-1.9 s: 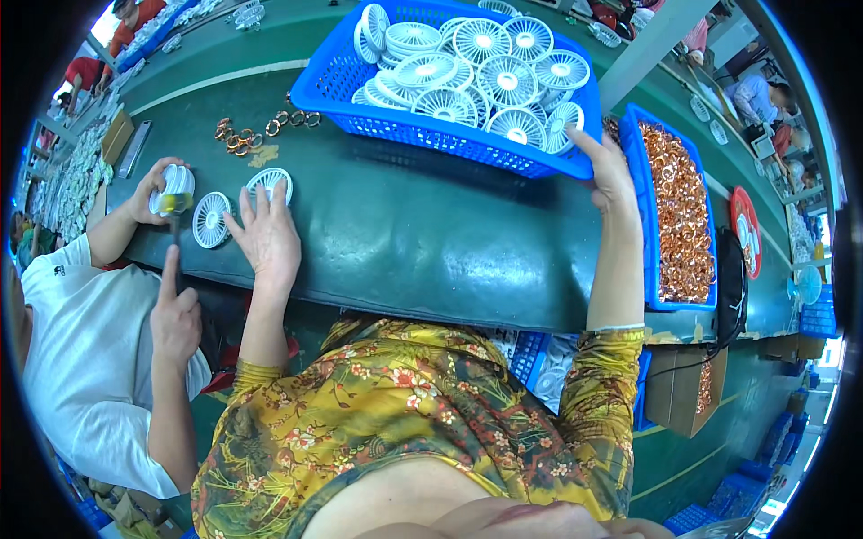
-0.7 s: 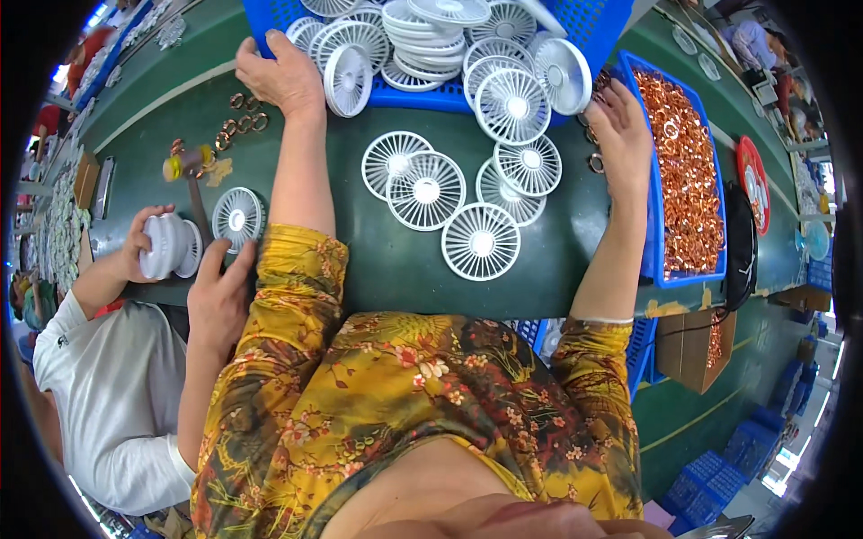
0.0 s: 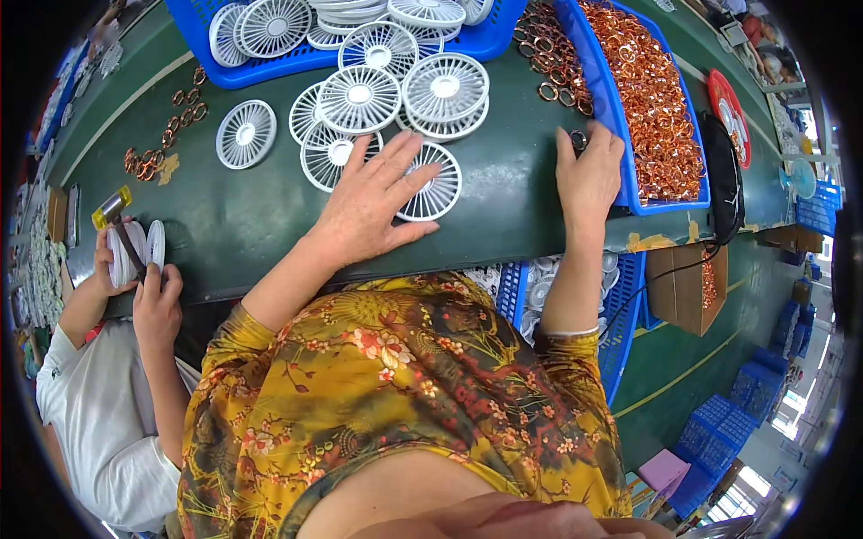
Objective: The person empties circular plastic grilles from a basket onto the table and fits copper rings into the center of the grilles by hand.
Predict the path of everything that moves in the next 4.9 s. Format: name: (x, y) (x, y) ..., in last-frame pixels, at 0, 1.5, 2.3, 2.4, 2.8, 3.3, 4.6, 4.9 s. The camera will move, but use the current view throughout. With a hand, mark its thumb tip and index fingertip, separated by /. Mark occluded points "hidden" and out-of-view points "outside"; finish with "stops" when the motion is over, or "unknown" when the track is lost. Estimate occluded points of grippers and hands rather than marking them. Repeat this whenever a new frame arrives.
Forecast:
white round plastic grille: (422, 181) (413, 202) (396, 259) (386, 260) (193, 212) stops
copper ring: (577, 140) (427, 206) (407, 269) (397, 269) hidden hidden hidden hidden
left hand: (429, 222)/(437, 166) (391, 219)/(386, 196) (390, 280)/(384, 232) (384, 282)/(376, 236) (210, 218)/(194, 200) (189, 452)/(174, 402) (253, 512)/(214, 530) (232, 196)/(202, 151)
right hand: (564, 129)/(582, 125) (412, 230)/(423, 228) (402, 269)/(402, 212) (392, 272)/(392, 216) (398, 356)/(381, 349) (408, 460)/(350, 446) (521, 334)/(522, 335) (495, 346)/(493, 346)

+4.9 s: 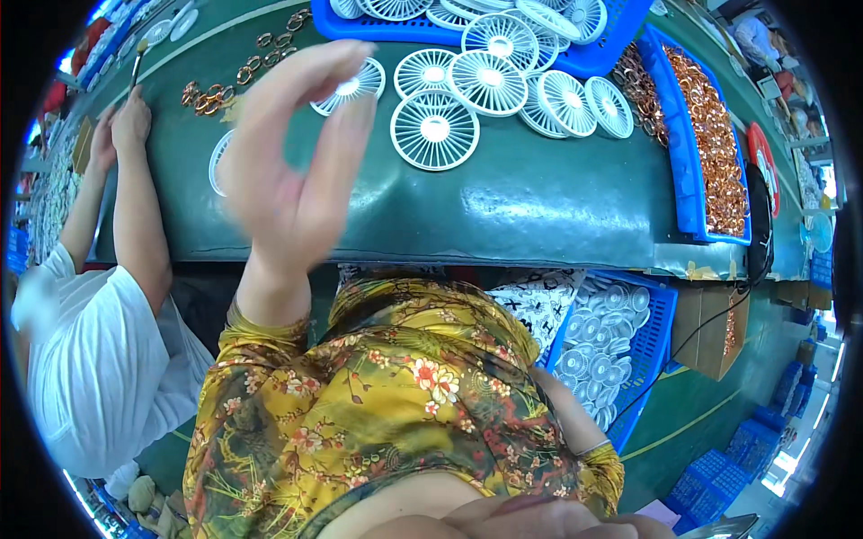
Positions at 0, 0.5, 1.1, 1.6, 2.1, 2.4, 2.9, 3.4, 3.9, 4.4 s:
white round plastic grille: (227, 162) (227, 162) (227, 162) (227, 162) (227, 162) (227, 162) (211, 146) (155, 137) (108, 132) (108, 132)
white round plastic grille: (348, 85) (358, 81) (328, 76) (378, 142) (445, 177) (397, 159) (387, 183) (400, 169) (429, 174) (453, 162)
copper ring: hidden hidden hidden hidden hidden hidden (669, 138) (394, 173) (428, 179) (456, 176)
left hand: (334, 121)/(320, 51) (366, 113)/(352, 66) (344, 89)/(326, 84) (375, 159)/(368, 129) (436, 210)/(425, 172) (405, 201)/(383, 142) (233, 146)/(223, 139) (347, 159)/(371, 157) (379, 172)/(397, 147) (427, 207)/(419, 170)
right hand: (527, 373)/(524, 373) (481, 282)/(458, 273) (480, 229)/(470, 212) (491, 179)/(488, 161) (648, 124)/(657, 131) (662, 125)/(666, 132) (659, 129)/(671, 130) (400, 196)/(404, 181) (420, 199)/(439, 196) (443, 195)/(455, 184)

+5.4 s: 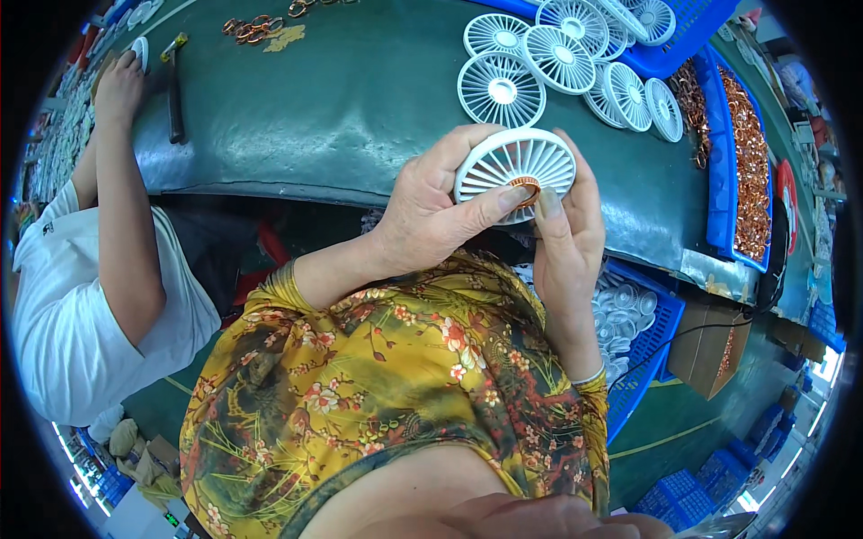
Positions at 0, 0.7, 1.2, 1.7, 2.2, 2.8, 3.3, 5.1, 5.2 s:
white round plastic grille: (515, 177) (517, 191) (511, 223) (525, 198) (502, 191) (482, 159) (483, 163) (526, 214) (525, 215)
copper ring: (522, 191) (520, 198) (521, 229) (549, 208) (538, 193) (650, 161) stops
copper ring: hidden hidden hidden hidden hidden hidden (699, 158) (541, 219) (541, 218)
left hand: (516, 200)/(514, 139) (507, 176)/(517, 149) (513, 201)/(530, 180) (534, 211)/(538, 158) (511, 172)/(520, 153) (478, 138)/(482, 120) (475, 147)/(480, 136) (528, 202)/(534, 177) (527, 201)/(533, 177)
right hand: (537, 189)/(559, 136) (512, 208)/(534, 166) (502, 245)/(522, 216) (544, 210)/(565, 162) (519, 217)/(533, 204) (650, 167)/(655, 168) (691, 166)/(694, 168) (524, 238)/(542, 203) (523, 236)/(543, 207)

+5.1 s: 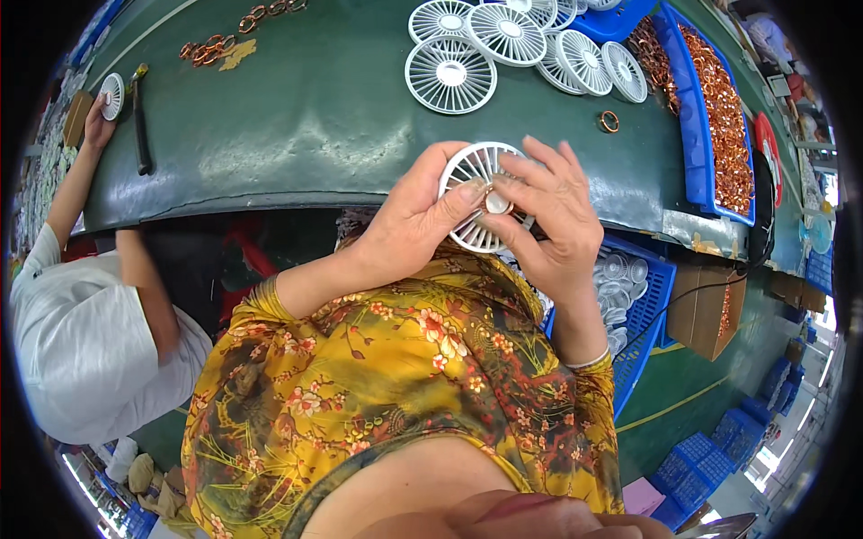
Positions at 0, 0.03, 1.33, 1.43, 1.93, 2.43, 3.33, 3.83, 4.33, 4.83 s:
white round plastic grille: (488, 197) (486, 197) (466, 171) (467, 169) (465, 164) (469, 181) (471, 123) (481, 163) (479, 163) (474, 167)
copper ring: (496, 199) (497, 199) (514, 190) (514, 194) (505, 191) (503, 200) (537, 186) (508, 157) stops
left hand: (478, 184)/(485, 158) (476, 183)/(484, 159) (474, 178)/(482, 122) (477, 184)/(503, 147) (481, 187)/(496, 175) (488, 193)/(498, 182) (468, 146)/(468, 104) (482, 156)/(472, 116) (479, 146)/(478, 117) (477, 140)/(483, 124)
right hand: (483, 221)/(494, 184) (481, 220)/(496, 187) (497, 209)/(516, 204) (502, 211)/(521, 207) (489, 210)/(504, 207) (500, 217)/(499, 210) (520, 203)/(538, 200) (499, 178)/(508, 170) stops

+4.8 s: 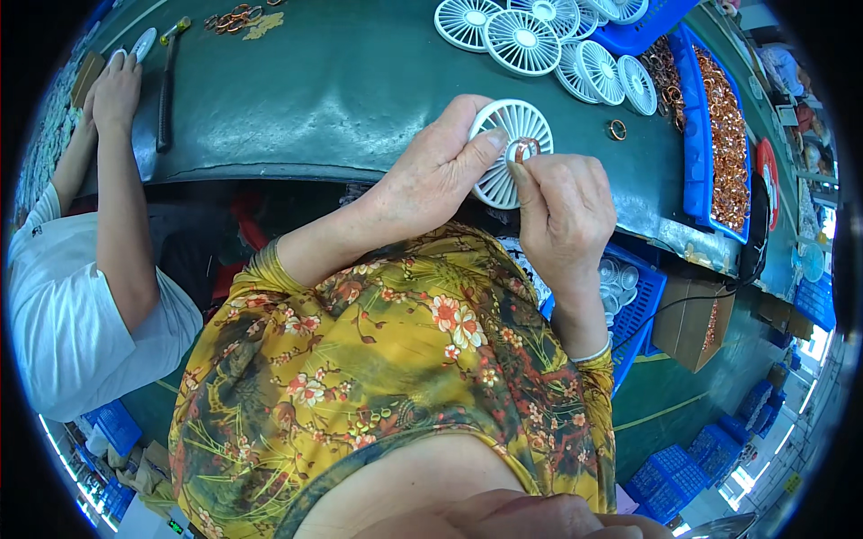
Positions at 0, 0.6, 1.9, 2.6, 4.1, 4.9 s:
white round plastic grille: (511, 154) (539, 153) (308, 76) (146, 89) hidden hidden
white round plastic grille: (636, 85) (636, 85) (645, 82) (525, 97) (310, 56) (273, 63)
copper ring: (616, 129) (616, 129) (616, 129) (605, 122) (313, 69) hidden
copper ring: hidden hidden hidden hidden (663, 118) (642, 144)
left hand: (499, 133)/(504, 119) (520, 140)/(512, 113) (333, 113)/(330, 71) (506, 94)/(504, 93) (321, 77)/(298, 44) (488, 72)/(486, 10)
right hand: (515, 170)/(527, 169) (523, 171)/(535, 156) (629, 109)/(636, 101) (593, 139)/(604, 138) (651, 112)/(667, 114) (637, 143)/(645, 143)

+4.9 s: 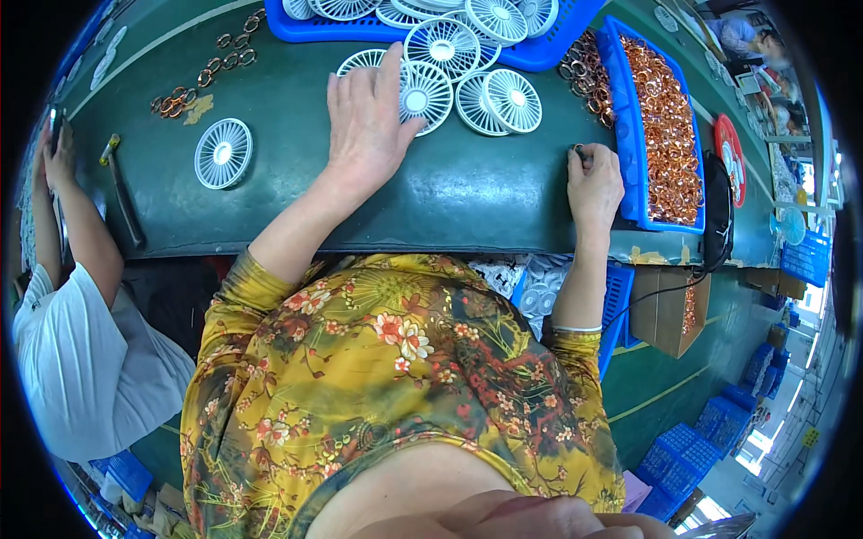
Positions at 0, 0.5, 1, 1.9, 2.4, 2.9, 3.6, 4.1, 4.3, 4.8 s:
white round plastic grille: (419, 98) (444, 128) (444, 126) (442, 171) (429, 187) (430, 178) (268, 134) stops
white round plastic grille: (365, 73) (365, 73) (365, 73) (365, 73) (365, 73) (365, 73) (365, 73) (381, 107) (415, 127) (425, 131)
copper ring: (580, 152) (488, 149) (455, 134) (449, 191) (439, 189) (438, 194) hidden hidden hidden hidden
copper ring: hidden hidden hidden hidden hidden hidden (577, 131) (516, 159) (474, 166) (441, 142)
left hand: (415, 115)/(403, 56) (416, 110)/(423, 114) (430, 163)/(420, 125) (444, 188)/(442, 136) (432, 178)/(435, 142) (427, 203)/(427, 149) (354, 141)/(325, 90) (388, 113)/(360, 92) (397, 115)/(394, 119) (416, 163)/(406, 130)
right hand: (575, 152)/(584, 151) (484, 164)/(496, 158) (449, 152)/(455, 139) (450, 182)/(454, 135) (428, 205)/(438, 179) (441, 191)/(448, 138) (576, 131)/(582, 138) (503, 172)/(518, 164) (465, 180)/(476, 171) (437, 164)/(443, 147)

